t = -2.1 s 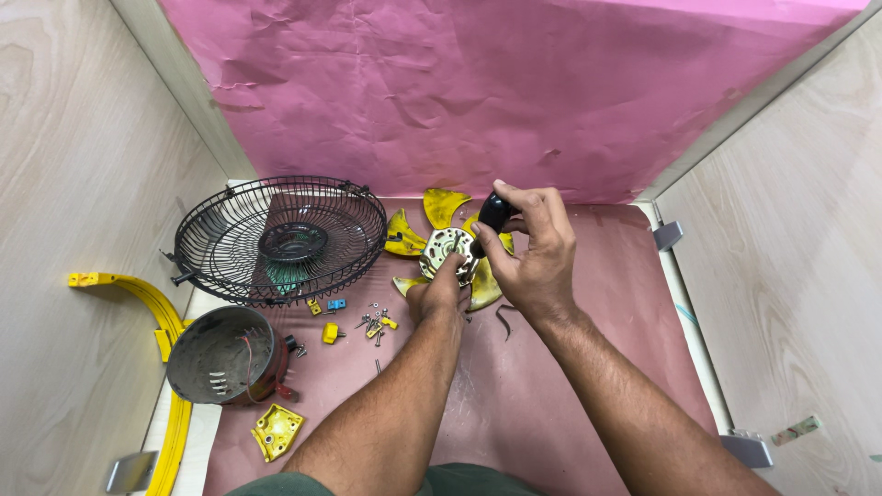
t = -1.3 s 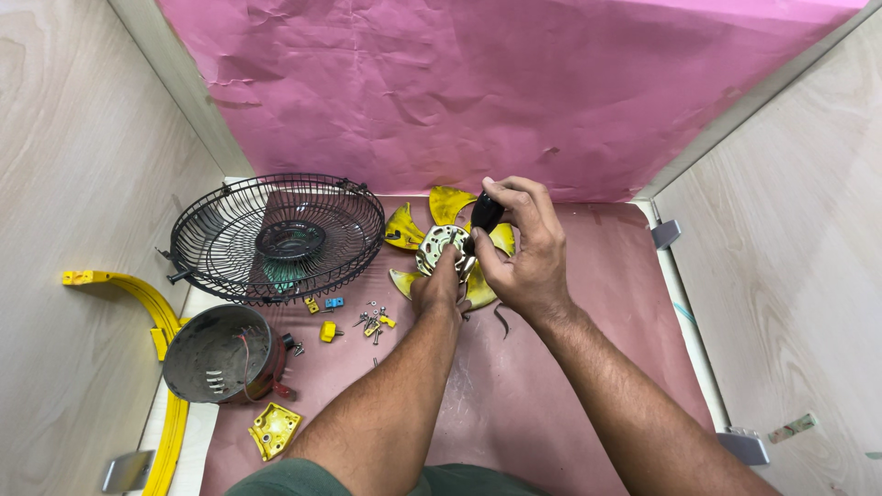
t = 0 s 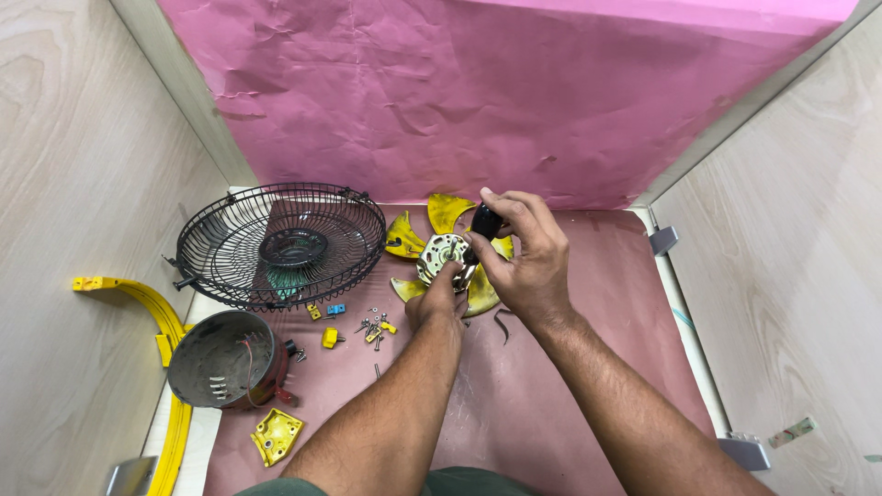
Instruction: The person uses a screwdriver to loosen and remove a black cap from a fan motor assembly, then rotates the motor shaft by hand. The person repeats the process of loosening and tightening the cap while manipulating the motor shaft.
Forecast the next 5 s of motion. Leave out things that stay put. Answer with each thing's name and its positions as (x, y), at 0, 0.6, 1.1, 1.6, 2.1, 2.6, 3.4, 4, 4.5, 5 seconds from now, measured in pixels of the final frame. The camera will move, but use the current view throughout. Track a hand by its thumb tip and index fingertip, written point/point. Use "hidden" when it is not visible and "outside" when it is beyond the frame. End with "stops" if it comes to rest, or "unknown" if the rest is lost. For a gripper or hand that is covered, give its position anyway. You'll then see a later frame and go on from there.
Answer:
left hand: (458, 264)/(454, 282) (460, 264)/(455, 282) (458, 264)/(454, 281) (458, 262)/(454, 277) (459, 261)/(455, 276) (455, 262)/(453, 276) (456, 267)/(452, 283) (458, 265)/(427, 278) (457, 264)/(445, 278) (456, 265)/(449, 275)

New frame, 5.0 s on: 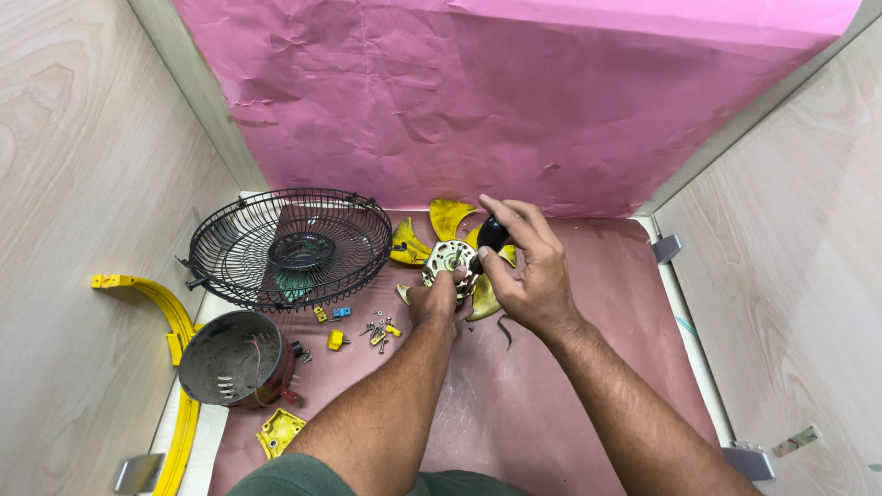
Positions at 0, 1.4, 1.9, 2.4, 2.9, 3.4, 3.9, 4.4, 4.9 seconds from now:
black-handled screwdriver: (488, 241) (487, 248) (492, 251) (492, 254) (489, 261) (498, 257) stops
right hand: (488, 250)/(483, 198) (474, 259)/(473, 213) (479, 255)/(485, 217) (494, 263)/(488, 213) (490, 274)/(474, 235) (484, 270)/(487, 235) (486, 277)/(469, 243) (486, 275)/(486, 242) (496, 271)/(481, 218)

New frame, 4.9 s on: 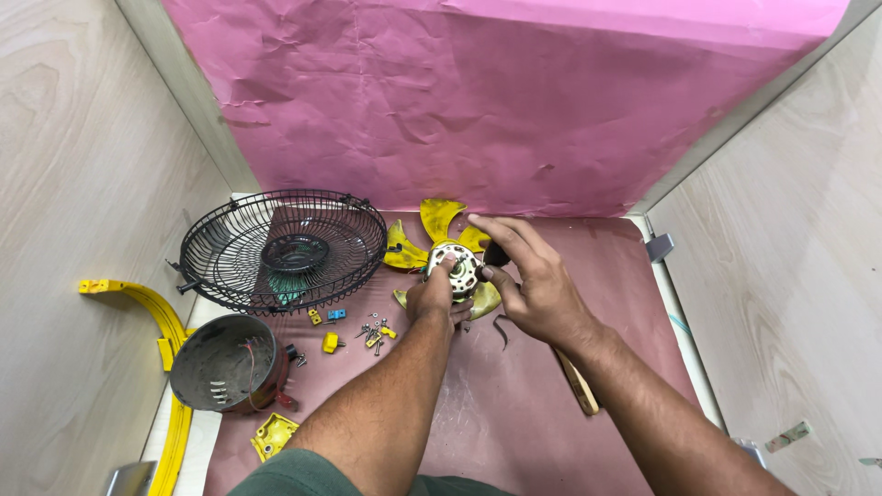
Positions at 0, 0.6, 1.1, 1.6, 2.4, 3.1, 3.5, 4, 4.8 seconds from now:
round metal fan motor: (453, 270) (454, 271) (457, 271) (456, 271) (456, 272) (458, 272) (456, 278) (463, 281) (465, 284)
black-handled screwdriver: (495, 258) (508, 254) (514, 266) (517, 251) (509, 261) (506, 265) (508, 277) (523, 305) (528, 328)
left hand: (452, 257)/(452, 277) (450, 260)/(451, 282) (456, 261)/(452, 281) (455, 259)/(454, 278) (454, 262)/(451, 280) (456, 259)/(458, 286) (459, 261)/(466, 281) (473, 273)/(459, 294) (474, 280)/(438, 286)
right hand: (490, 269)/(474, 217) (486, 256)/(496, 221) (504, 272)/(516, 229) (516, 248)/(535, 210) (506, 272)/(511, 232) (499, 275)/(502, 246) (495, 277)/(511, 256) (524, 322)/(518, 298) (531, 340)/(530, 328)

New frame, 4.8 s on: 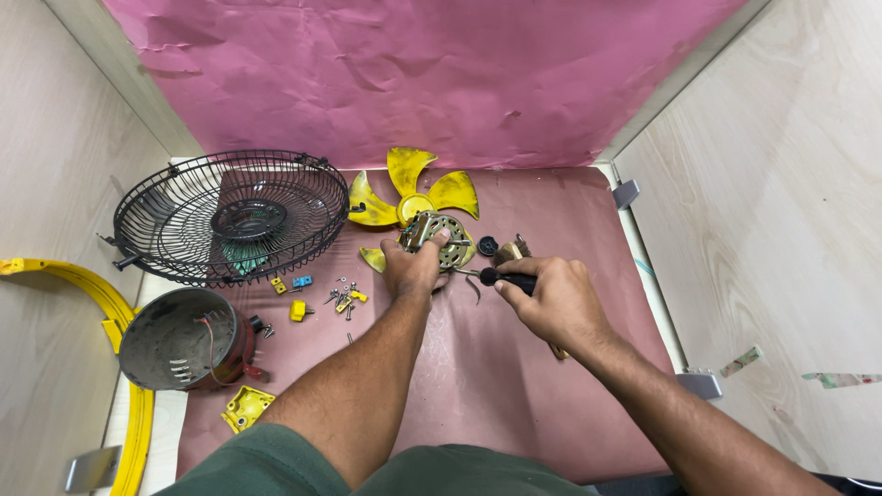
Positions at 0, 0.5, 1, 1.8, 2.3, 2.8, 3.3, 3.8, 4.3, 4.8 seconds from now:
round metal fan motor: (437, 240) (440, 241) (432, 241) (432, 241) (435, 237) (435, 237) (434, 236) (424, 266) (409, 288) (403, 296)
black-handled screwdriver: (503, 278) (502, 291) (503, 295) (498, 298) (503, 290) (506, 291) (503, 300) (512, 326) (500, 311) (500, 311)
yellow five-blade fan propeller: (415, 209) (415, 209) (415, 209) (415, 209) (415, 209) (415, 209) (415, 209) (415, 209) (421, 213) (448, 201)
left hand: (446, 235)/(409, 244) (455, 244)/(408, 244) (440, 236)/(411, 250) (437, 238)/(426, 241) (439, 233)/(428, 242) (439, 233)/(428, 239) (439, 231)/(424, 241) (421, 259)/(422, 273) (407, 281)/(411, 294) (395, 295)/(411, 308)
right hand: (507, 290)/(505, 278) (505, 309)/(498, 283) (507, 312)/(500, 288) (499, 313)/(497, 289) (513, 307)/(503, 285) (517, 309)/(505, 286) (513, 308)/(504, 296) (535, 356)/(517, 328) (471, 260)/(459, 239) (490, 223)/(484, 210)

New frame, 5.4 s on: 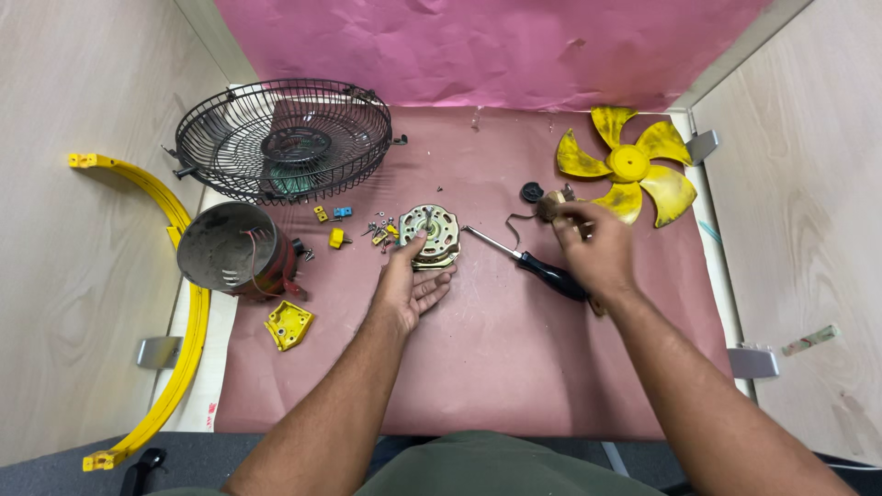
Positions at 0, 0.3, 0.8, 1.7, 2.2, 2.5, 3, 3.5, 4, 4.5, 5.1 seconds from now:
round metal fan motor: (430, 234) (431, 235) (431, 235) (431, 235) (432, 241) (430, 245) (457, 261) (470, 264) stops
black-handled screwdriver: (531, 263) (526, 263) (528, 298) (559, 306) (621, 346) (590, 331) stops
long metal screw: hidden (387, 274) (387, 274) (387, 274) (387, 274) (387, 274) (387, 274) (387, 274) (387, 274) (394, 282) (460, 300)
left hand: (423, 234)/(440, 249) (471, 265)/(468, 270) (494, 266)/(489, 262) (503, 246)/(508, 248) (450, 261)/(408, 261) (442, 260)/(410, 262) (461, 283)/(437, 282) (452, 301)/(445, 284) (393, 299)/(376, 302) (389, 284)/(387, 279) (456, 298)/(454, 301)
right hand: (563, 232)/(564, 209) (525, 266)/(520, 255) (516, 304)/(523, 291) (551, 313)/(552, 297) (561, 316)/(558, 272) (480, 304)/(481, 252) (485, 294)/(492, 266) (502, 300)/(507, 269) (508, 309)/(513, 277) (510, 321)/(509, 299) (501, 315)/(497, 298)

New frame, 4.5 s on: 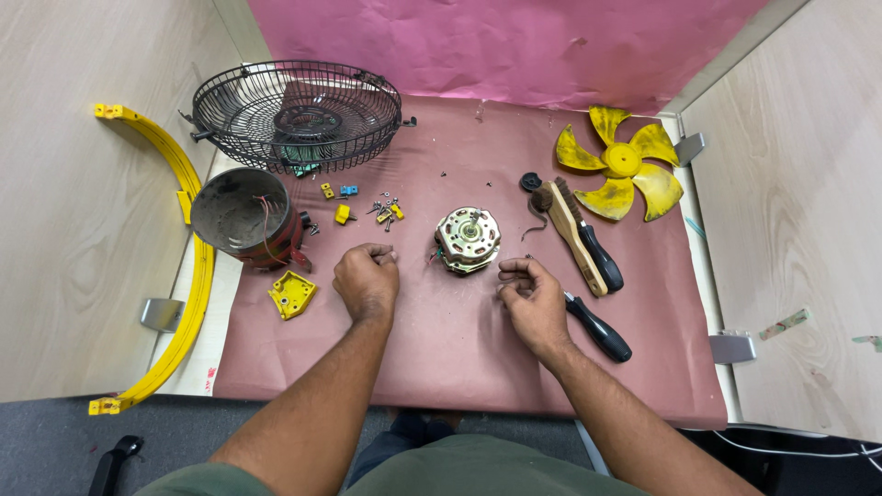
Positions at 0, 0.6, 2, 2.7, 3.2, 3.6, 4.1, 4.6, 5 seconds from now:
round metal fan motor: (467, 238) (467, 238) (474, 219) stops
long metal screw: (390, 255) (455, 271) hidden hidden hidden hidden hidden hidden hidden
left hand: (387, 254)/(385, 249) (453, 266)/(451, 269) (443, 240)/(435, 244) (387, 196)/(381, 188) (389, 183)/(377, 189) (387, 184)/(370, 190) (428, 211)/(425, 214) (447, 256)/(450, 260) (442, 251)/(446, 252)
right hand: (503, 291)/(503, 270) (495, 285)/(491, 269) (467, 251)/(506, 207) stops

